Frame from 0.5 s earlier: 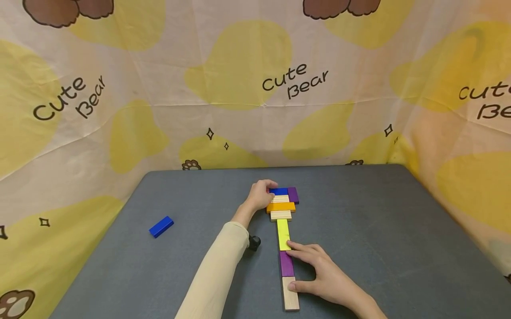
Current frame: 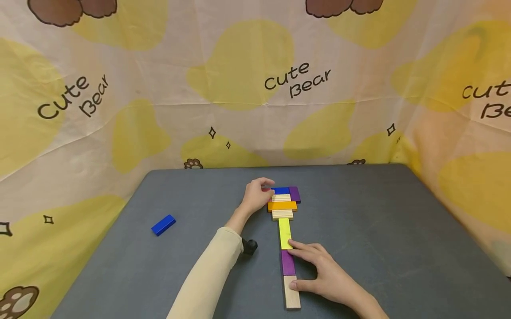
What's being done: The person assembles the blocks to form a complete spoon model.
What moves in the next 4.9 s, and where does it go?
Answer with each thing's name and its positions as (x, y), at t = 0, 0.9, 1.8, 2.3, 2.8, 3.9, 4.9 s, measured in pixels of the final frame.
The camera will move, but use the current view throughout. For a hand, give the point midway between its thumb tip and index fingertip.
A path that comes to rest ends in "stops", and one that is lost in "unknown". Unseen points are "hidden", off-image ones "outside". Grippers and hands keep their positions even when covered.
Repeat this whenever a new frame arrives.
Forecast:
left hand: (271, 188) (186, 219) (155, 227) (153, 231) (154, 230) stops

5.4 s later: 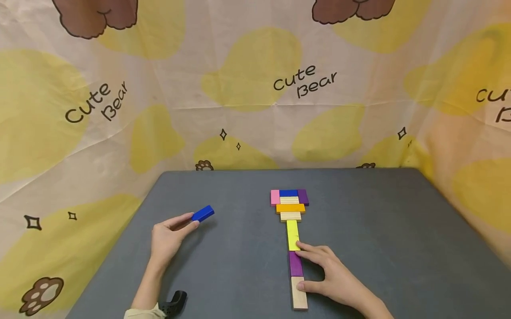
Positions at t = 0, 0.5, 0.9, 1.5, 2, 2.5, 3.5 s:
blue rectangular block: (203, 214) (260, 197) (282, 183) (287, 185) stops
left hand: (193, 219) (250, 198) (272, 183) (278, 183) (280, 183) (279, 183) (270, 189)

